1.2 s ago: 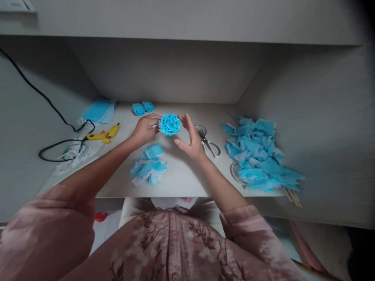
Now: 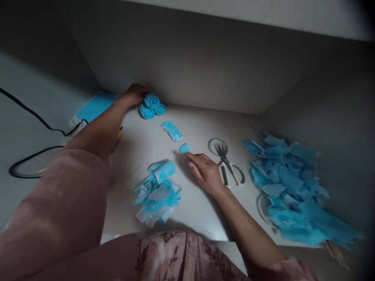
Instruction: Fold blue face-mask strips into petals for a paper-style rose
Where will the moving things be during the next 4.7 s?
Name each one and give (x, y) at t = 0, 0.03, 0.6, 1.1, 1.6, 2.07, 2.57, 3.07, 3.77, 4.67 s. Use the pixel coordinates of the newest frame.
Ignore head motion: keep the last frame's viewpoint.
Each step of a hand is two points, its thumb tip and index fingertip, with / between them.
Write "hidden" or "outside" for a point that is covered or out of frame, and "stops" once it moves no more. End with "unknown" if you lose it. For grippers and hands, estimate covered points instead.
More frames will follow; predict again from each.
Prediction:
left hand: (145, 97)/(149, 97) (145, 97)/(149, 97) (142, 93)/(145, 89) (155, 98)/(152, 88) (159, 94)/(151, 84) (158, 99)/(150, 91) (144, 85)/(134, 79) unknown
right hand: (190, 164)/(185, 155) (190, 164)/(185, 155) (189, 164)/(184, 156) (191, 161)/(185, 153) (190, 162)/(183, 154) (189, 162)/(183, 154) (190, 161)/(184, 152) (206, 153)/(197, 152) (196, 153)/(190, 145) (185, 149)/(185, 151)

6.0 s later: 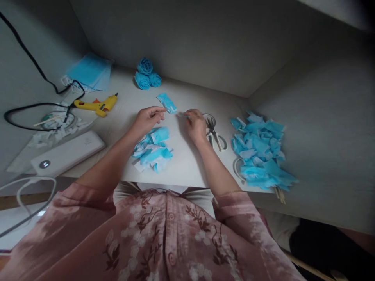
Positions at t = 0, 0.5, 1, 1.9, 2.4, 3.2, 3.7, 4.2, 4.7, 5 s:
small blue mask petal: (182, 114) (185, 123) (186, 117) (187, 117) (187, 117) (187, 117) (187, 117) (187, 117) (187, 117) hidden
blue and white mask square: (160, 134) (160, 134) (160, 134) (160, 134) (173, 120) (169, 116) (171, 120) (181, 117) (170, 125) (169, 123)
small blue and white mask scrap: hidden hidden hidden hidden hidden hidden (161, 120) (162, 135) stops
left hand: (162, 116)/(167, 112) (160, 114)/(165, 112) (161, 113)/(165, 112) (161, 113)/(165, 113) (162, 106)/(166, 115) (164, 117)/(166, 112) (167, 121)/(169, 113) (160, 127)/(159, 128) (171, 119)/(167, 122) (168, 118)/(163, 121)
right hand: (188, 119)/(183, 115) (192, 116)/(188, 113) (193, 117)/(191, 114) (164, 130)/(166, 126) (177, 119)/(181, 124) (187, 109)/(180, 108) (174, 121)/(172, 117) (180, 117)/(177, 117) (172, 123)/(169, 111) (178, 117)/(173, 111)

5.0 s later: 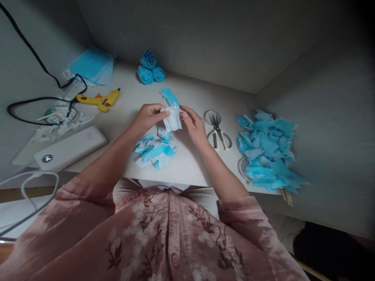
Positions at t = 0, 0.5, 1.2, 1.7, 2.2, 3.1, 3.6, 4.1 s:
blue and white mask square: (172, 119) (176, 118) (179, 120) (193, 114) (184, 121) (178, 120) (180, 121) (177, 118)
left hand: (171, 114)/(166, 117) (168, 112)/(169, 108) (174, 118)/(170, 121) (176, 122)/(176, 124) (182, 121)/(178, 122) (180, 120)/(173, 122) (179, 117)/(171, 126) (175, 113)/(169, 122)
right hand: (181, 113)/(177, 107) (181, 113)/(181, 116) (185, 111)/(183, 114) (191, 105)/(189, 112) (173, 117)/(168, 110) (183, 114)/(182, 116) (189, 109)/(185, 114) (195, 103)/(180, 107)

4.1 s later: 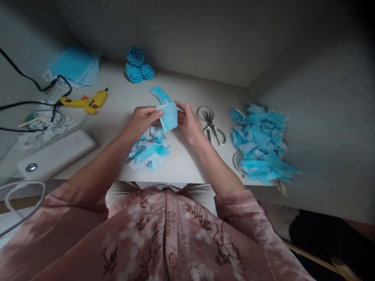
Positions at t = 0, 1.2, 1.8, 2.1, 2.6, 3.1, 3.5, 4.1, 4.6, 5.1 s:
blue and white mask square: (168, 116) (167, 116) (168, 121) (166, 118) (169, 112) (170, 110) (174, 109) (163, 112) (160, 106) (163, 108)
left hand: (166, 111)/(161, 120) (164, 110)/(162, 117) (166, 114)/(162, 120) (164, 109)/(161, 116) (169, 118)/(168, 109) (167, 111)/(164, 99) (158, 101)/(158, 108) (162, 108)/(164, 104) (157, 109)/(158, 97) (161, 107)/(163, 100)
right hand: (186, 99)/(171, 104) (175, 107)/(171, 113) (173, 107)/(173, 117) (170, 112)/(168, 115) (169, 112)/(171, 111) (171, 110)/(173, 108) (174, 107)/(176, 107) (164, 121)/(162, 113) (176, 113)/(170, 108) (170, 114)/(171, 117)

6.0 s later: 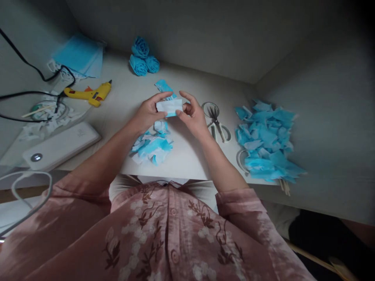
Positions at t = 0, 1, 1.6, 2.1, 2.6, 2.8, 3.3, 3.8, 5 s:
blue and white mask square: (169, 108) (191, 125) (186, 130) (178, 126) (178, 126) (178, 126) (178, 126) (178, 126) hidden
white-handled scissors: (214, 121) (214, 121) (214, 121) (216, 122) (249, 108) (267, 109) (226, 116) (189, 98) (180, 112)
thin white tape roll: (210, 110) (210, 110) (210, 110) (210, 110) (213, 110) (215, 109) (178, 77) (160, 81) (159, 82)
left hand: (170, 114)/(171, 94) (167, 86)/(168, 73) (189, 126)/(191, 125) unknown
right hand: (174, 109)/(178, 92) (201, 129)/(195, 117) (199, 130)/(193, 116) (213, 127)/(222, 118) (245, 116)/(240, 112) (267, 118)/(252, 114) (234, 130)/(210, 115) (206, 103)/(178, 106) (193, 116)/(171, 120)

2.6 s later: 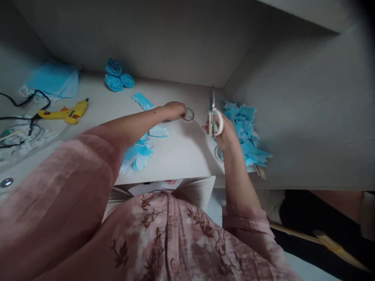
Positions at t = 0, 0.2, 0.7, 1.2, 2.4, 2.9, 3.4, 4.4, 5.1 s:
white-handled scissors: (213, 108) (223, 106) (187, 116) (155, 106) (152, 119) (152, 120) (149, 122) (150, 119) (148, 122)
thin white tape roll: (187, 114) (187, 112) (139, 89) (126, 94) (127, 95) (130, 99) (129, 98) (142, 105) (143, 108)
left hand: (178, 118)/(183, 120) (179, 114)/(182, 115) (138, 98)/(140, 101) (127, 97)/(130, 99) (130, 108)/(133, 102) (127, 102)/(131, 107) (125, 99)/(133, 111) (140, 114)/(143, 123) (141, 113)/(139, 124)
right hand: (211, 115)/(208, 112) (224, 113)/(215, 112) (194, 127)/(178, 118) (168, 108)/(149, 114) (162, 120)/(147, 127) (161, 121)/(146, 127) (160, 124)/(146, 130) (162, 120)/(145, 127) (157, 126)/(144, 130)

